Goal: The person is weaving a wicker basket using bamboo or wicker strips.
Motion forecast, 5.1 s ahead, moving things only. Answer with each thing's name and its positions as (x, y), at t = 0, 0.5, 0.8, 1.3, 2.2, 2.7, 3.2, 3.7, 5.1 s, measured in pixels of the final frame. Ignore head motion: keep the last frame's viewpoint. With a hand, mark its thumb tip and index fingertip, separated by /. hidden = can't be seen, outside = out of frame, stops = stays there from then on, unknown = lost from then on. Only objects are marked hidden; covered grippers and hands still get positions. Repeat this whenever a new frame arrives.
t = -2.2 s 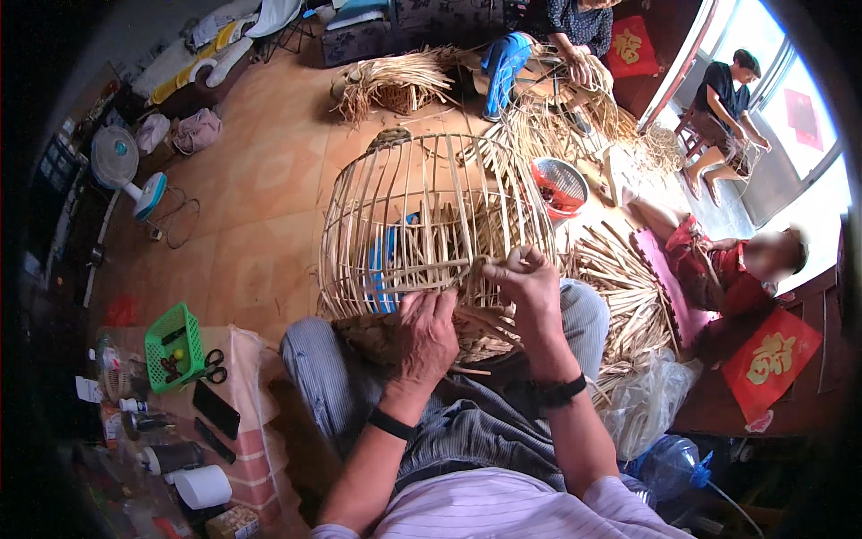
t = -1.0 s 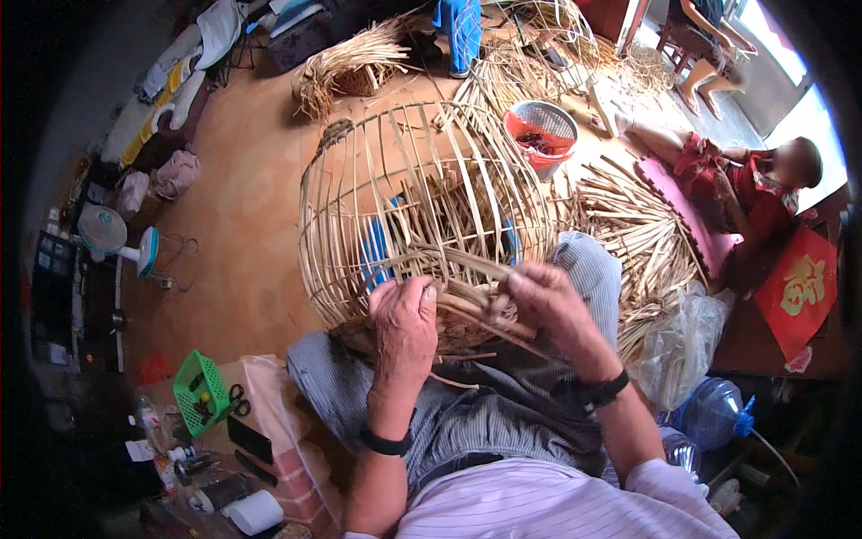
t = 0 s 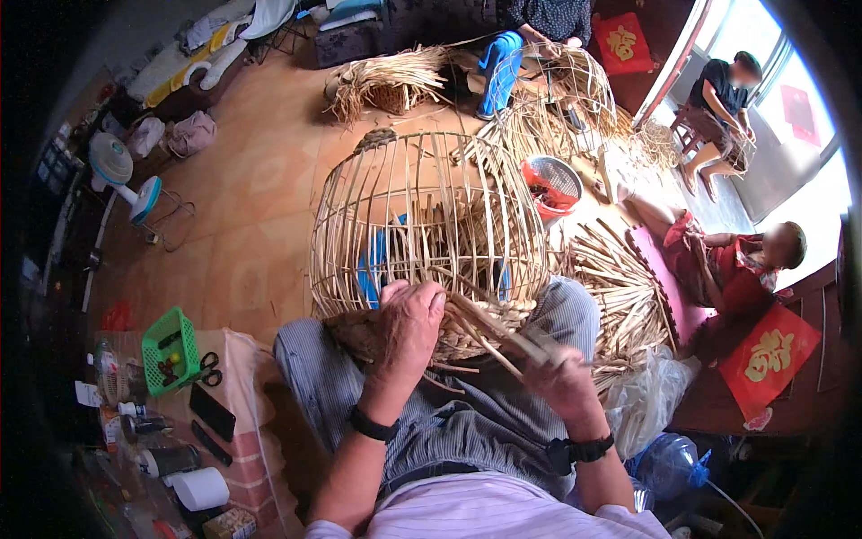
round wicker basket frame: (426, 247) (435, 247) (443, 245) (436, 242) (432, 247) (434, 245) (442, 243) stops
pale wicker weaving strips: (505, 331) (537, 302) (515, 294) (546, 296) (508, 312) (504, 307) (515, 307) (515, 306) (490, 305)
long tan wicker strips: (485, 344) (501, 366) (499, 361) (493, 355) (497, 365) (461, 322) (450, 330) (468, 328) (502, 354)
left hand: (444, 298)/(440, 295) (426, 304)/(437, 290) (421, 310)/(446, 287) (429, 305)/(445, 284) (430, 286)/(434, 286) (428, 280)/(433, 283) (410, 295)/(422, 286) (421, 319)/(421, 293) (423, 317)/(428, 296)
right hand: (545, 369)/(545, 384) (657, 328)/(621, 329) (548, 344)/(549, 341) (459, 312)/(476, 295) (574, 320)/(592, 332) (486, 339)/(502, 327) (476, 363)/(474, 351) (507, 355)/(519, 353) (529, 261)/(536, 265)

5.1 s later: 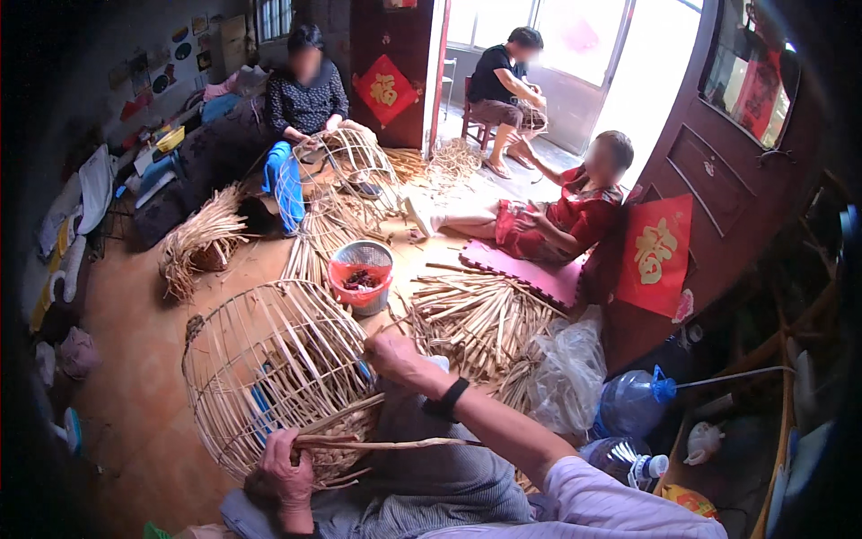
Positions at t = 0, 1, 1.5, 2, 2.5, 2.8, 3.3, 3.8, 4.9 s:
long tan wicker strips: (377, 443) (381, 431) (386, 431) (394, 440) (390, 440) (401, 452) (386, 410) (386, 417) (303, 338)
left hand: (302, 450)/(291, 434) (315, 439)/(292, 431) (311, 437)/(297, 429) (310, 439)/(296, 430) (302, 436)/(295, 430) (309, 441)/(296, 431) (302, 438)/(294, 431) (306, 440)/(294, 430) (286, 433)/(281, 432)

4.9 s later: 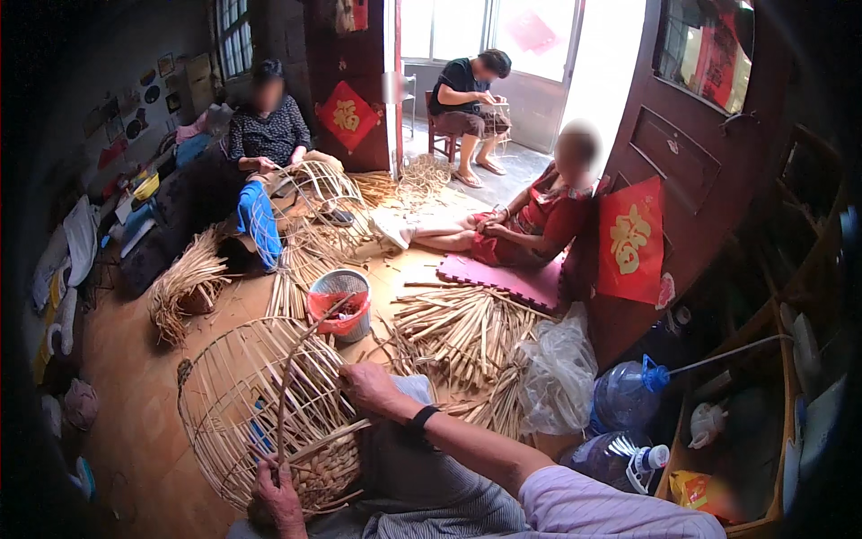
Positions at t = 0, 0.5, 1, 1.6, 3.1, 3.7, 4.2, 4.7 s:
round wicker basket frame: (272, 412) (269, 412) (267, 415) (266, 416) (263, 425) (259, 428) (255, 431) (258, 436)
long tan wicker strips: (285, 371) (262, 372) (251, 366) (251, 366) (282, 369) (244, 363) (266, 375) (278, 416)
left hand: (280, 462)/(275, 461) (272, 463)/(267, 464) (275, 463)/(270, 460) (275, 464)/(270, 462) (289, 462)/(283, 462) (292, 461)/(284, 456) (304, 484)/(279, 451) (306, 472)/(294, 455)
right hand: (336, 381)/(348, 380) (334, 382)/(343, 380) (335, 381)/(346, 380) (334, 381)/(346, 380) (315, 399)/(323, 397) (268, 463)/(271, 450) (261, 427)/(261, 423) (284, 444)/(282, 435)

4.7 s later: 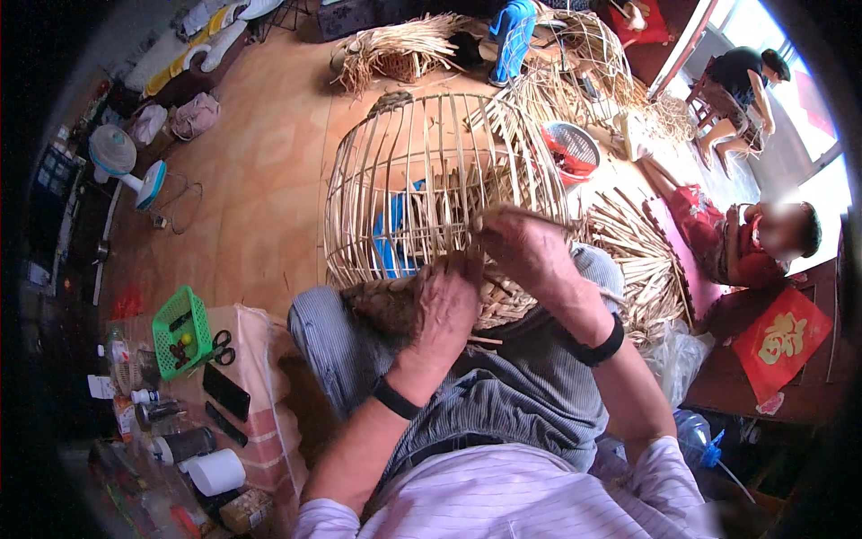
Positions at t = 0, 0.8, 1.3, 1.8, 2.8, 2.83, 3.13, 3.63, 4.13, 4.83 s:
long tan wicker strips: (498, 213) (457, 281) (443, 236) (479, 247) (538, 275) (539, 276) (557, 283) (546, 283) (523, 277) (523, 277)
left hand: (466, 286)/(469, 261) (451, 278)/(460, 268) (446, 280)/(461, 257) (452, 282)/(470, 261) (467, 259)/(481, 251) (468, 261)/(481, 252) (470, 284)/(488, 258) (492, 274)/(489, 256) (484, 272)/(480, 254) (494, 292)/(482, 232)
right hand: (479, 244)/(483, 233) (475, 267)/(474, 249) (494, 254)/(507, 238) (521, 296)/(525, 271) (573, 286)/(556, 282) (556, 299)/(546, 293) (544, 328)/(534, 339) (635, 238)/(588, 236) (523, 241)/(521, 229) (488, 191)/(491, 186)

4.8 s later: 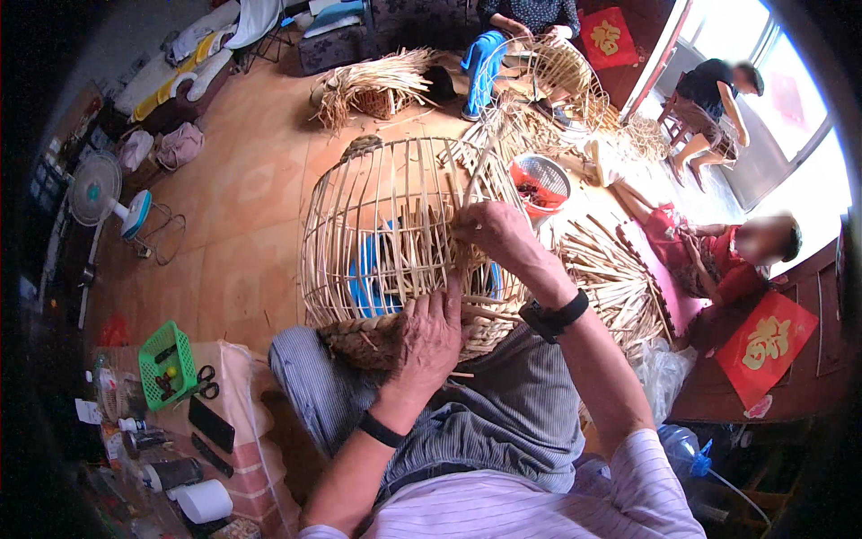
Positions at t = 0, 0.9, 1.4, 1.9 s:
round wicker basket frame: (415, 252) (424, 253) (438, 248) (432, 250)
left hand: (465, 329)/(450, 273) (459, 342)/(454, 271) (440, 322)/(450, 281) (455, 301)/(466, 287)
right hand: (456, 231)/(460, 227) (514, 265)/(510, 257) (490, 325)/(485, 323) (564, 327)/(542, 352)

